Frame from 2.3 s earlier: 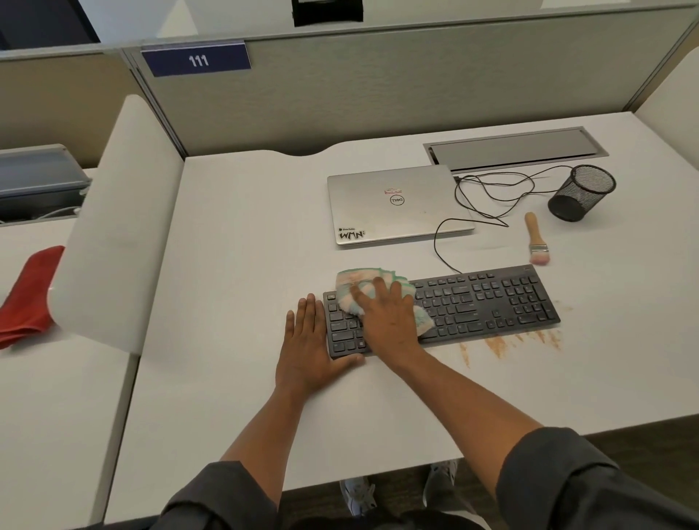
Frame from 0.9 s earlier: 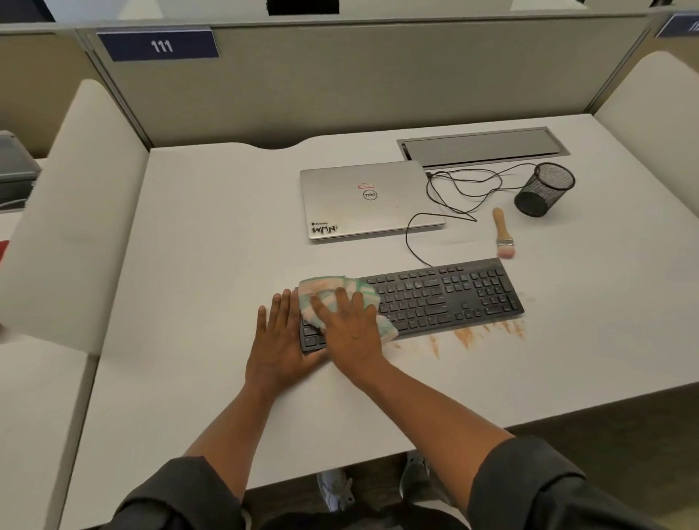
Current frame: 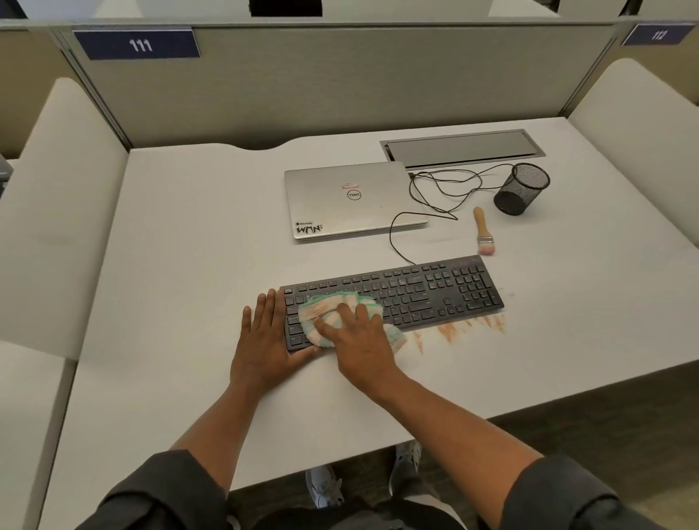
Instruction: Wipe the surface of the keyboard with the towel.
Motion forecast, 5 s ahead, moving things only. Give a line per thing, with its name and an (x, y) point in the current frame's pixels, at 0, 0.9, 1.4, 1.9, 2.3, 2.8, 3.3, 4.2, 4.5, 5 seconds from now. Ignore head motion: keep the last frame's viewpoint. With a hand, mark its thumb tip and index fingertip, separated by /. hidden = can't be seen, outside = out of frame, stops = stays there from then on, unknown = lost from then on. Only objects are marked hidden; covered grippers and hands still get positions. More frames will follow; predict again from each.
pastel striped towel: (347, 318) (347, 303) (341, 301) (384, 287) (361, 287) (376, 292) (416, 284) (415, 293) (376, 307) (421, 300)
left hand: (321, 346)/(279, 292) (320, 345)/(279, 292) (323, 344)/(279, 289) (340, 344)/(298, 281) (344, 341)/(301, 281) (326, 309)/(301, 278) (323, 302)/(302, 274) stops
right hand: (344, 349)/(325, 328) (349, 330)/(334, 306) (333, 338)/(320, 304) (370, 303)/(358, 271) (356, 304)/(342, 275) (363, 316)/(348, 288) (408, 302)/(388, 275) (408, 311)/(385, 288) (372, 334)/(349, 310) (419, 322)/(394, 299)

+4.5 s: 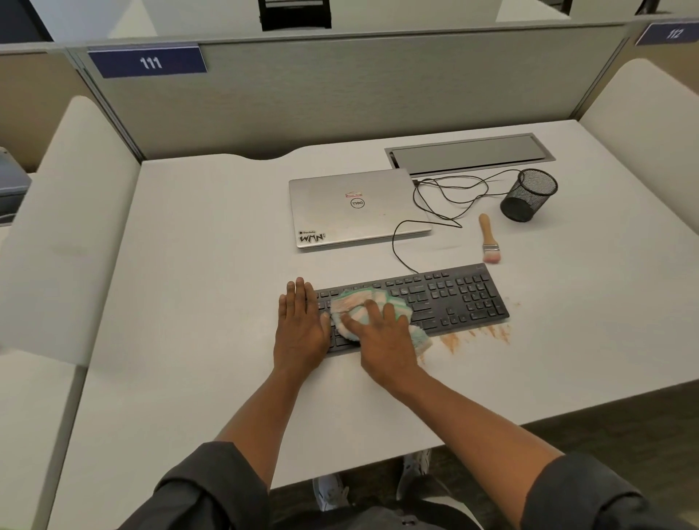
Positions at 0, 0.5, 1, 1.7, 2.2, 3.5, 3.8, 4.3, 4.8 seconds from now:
pastel striped towel: (377, 317) (422, 309) (371, 306) (371, 299) (424, 285) (418, 288) (467, 276) (506, 285) (508, 297)
left hand: (323, 312)/(304, 284) (324, 312)/(304, 285) (324, 311)/(305, 284) (331, 309)/(316, 280) (337, 307)/(321, 279) (368, 297)/(353, 272) stops
right hand: (372, 345)/(349, 320) (420, 332)/(395, 308) (364, 321)/(346, 301) (355, 322)/(345, 299) (413, 290)/(402, 265) (408, 301)/(390, 284) (461, 278)/(445, 261) (501, 294)/(480, 273) (490, 307)/(487, 288)

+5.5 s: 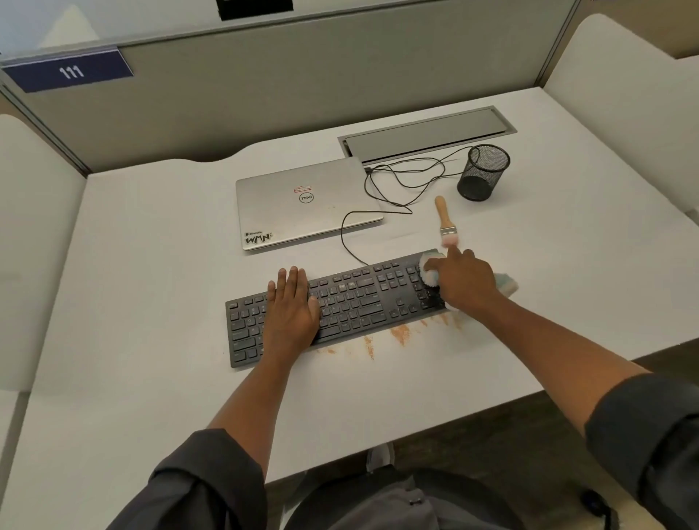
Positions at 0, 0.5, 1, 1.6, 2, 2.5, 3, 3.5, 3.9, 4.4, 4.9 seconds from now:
pastel striped towel: (457, 276) (462, 275) (474, 283) (441, 284) (420, 297) (382, 290) (382, 273) (399, 273) (371, 290) (441, 272) (425, 263)
right hand: (445, 281)/(428, 265) (454, 277)/(434, 255) (466, 290)/(450, 265) (433, 292)/(417, 268) (410, 308)/(393, 288) (376, 303)/(356, 283) (370, 277)/(357, 255) (393, 275)/(385, 251) (347, 305)/(343, 276) (431, 277)/(425, 250) (418, 268)/(411, 243)

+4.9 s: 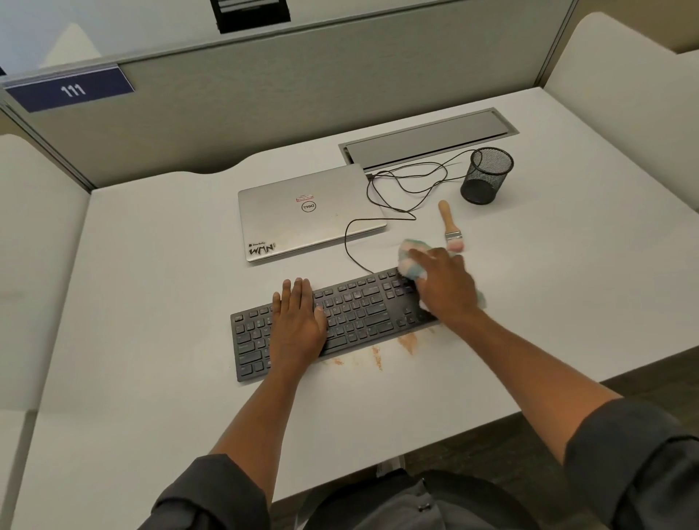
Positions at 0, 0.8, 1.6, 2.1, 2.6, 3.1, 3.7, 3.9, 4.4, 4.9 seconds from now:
pastel striped towel: (430, 270) (428, 274) (393, 291) (337, 295) (296, 319) (294, 309) (262, 311) (256, 324) (308, 331) (282, 335)
left hand: (316, 308)/(301, 281) (316, 308)/(302, 281) (290, 318)/(278, 291) (266, 323)/(257, 298) (250, 331)/(238, 304) (252, 355)/(225, 318) (268, 376)/(226, 321) (267, 375)/(233, 320) (265, 376)/(224, 322) (266, 376)/(224, 323)
right hand: (423, 274)/(416, 250) (411, 287)/(425, 256) (375, 307)/(376, 274) (328, 311)/(325, 277) (282, 337)/(276, 304) (285, 328)/(274, 295) (258, 329)/(238, 304) (255, 342)/(231, 323) (314, 336)/(282, 332) (277, 376)/(261, 348)

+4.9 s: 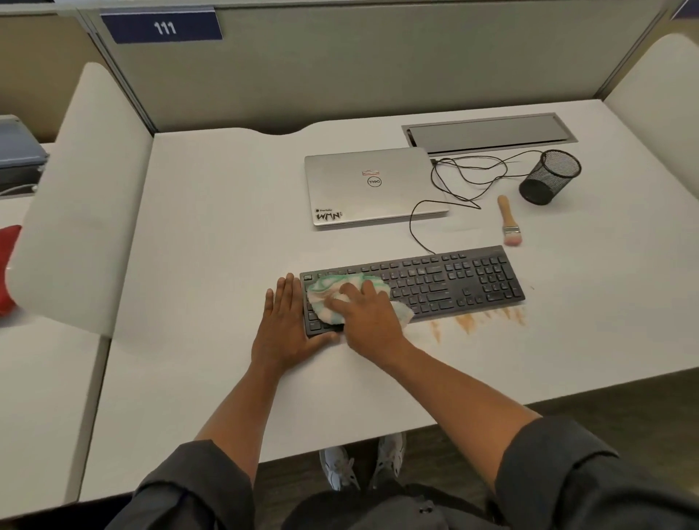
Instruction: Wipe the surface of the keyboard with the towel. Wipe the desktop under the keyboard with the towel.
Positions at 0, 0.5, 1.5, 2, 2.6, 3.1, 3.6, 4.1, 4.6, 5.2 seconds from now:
pastel striped towel: (354, 298) (461, 269) (351, 297) (445, 277) (442, 277) (404, 279) (465, 270) (472, 270) (553, 251) (581, 271)
left hand: (339, 333)/(295, 280) (338, 333)/(296, 280) (340, 333)/(296, 280) (338, 334)/(296, 279) (336, 331)/(297, 280) (337, 331)/(298, 277) (338, 329)/(300, 277) (347, 315)/(306, 269) (417, 308)/(398, 249) (428, 323)/(427, 251)
right hand: (346, 335)/(333, 308) (449, 284)/(431, 256) (353, 313)/(330, 291) (444, 294)/(422, 266) (438, 296)/(419, 269) (409, 297)/(386, 270) (462, 289)/(444, 257) (471, 288)/(455, 260) (550, 270)/(565, 246) (553, 284)/(572, 267)

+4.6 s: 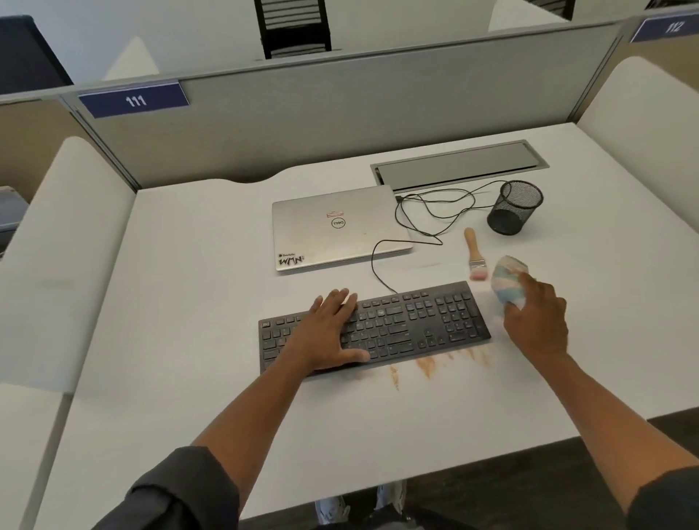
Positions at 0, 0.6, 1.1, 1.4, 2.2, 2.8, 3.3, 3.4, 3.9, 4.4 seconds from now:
dark gray wired keyboard: (375, 330) (373, 331) (373, 323) (378, 284) (385, 272) (382, 287) (380, 306) (378, 309) (371, 319) (379, 327)
pastel striped towel: (513, 286) (550, 304) (545, 306) (478, 326) (386, 357) (302, 392) (452, 388) (481, 391) (627, 444) (451, 394)
left hand: (370, 354)/(353, 292) (385, 368)/(383, 292) (384, 355)/(383, 283) (386, 319)/(381, 252) (390, 311)/(386, 239) (385, 327)/(379, 257) (393, 347)/(387, 277) (391, 348)/(385, 281) (387, 356)/(384, 290) (344, 349)/(343, 317)
right hand: (511, 307)/(526, 280) (522, 319)/(542, 300) (514, 322)/(532, 302) (456, 341)/(460, 318) (378, 381)/(370, 353) (269, 420)/(265, 397) (440, 422)/(439, 379) (466, 425)/(465, 382) (605, 462)/(615, 415) (446, 437)/(436, 382)

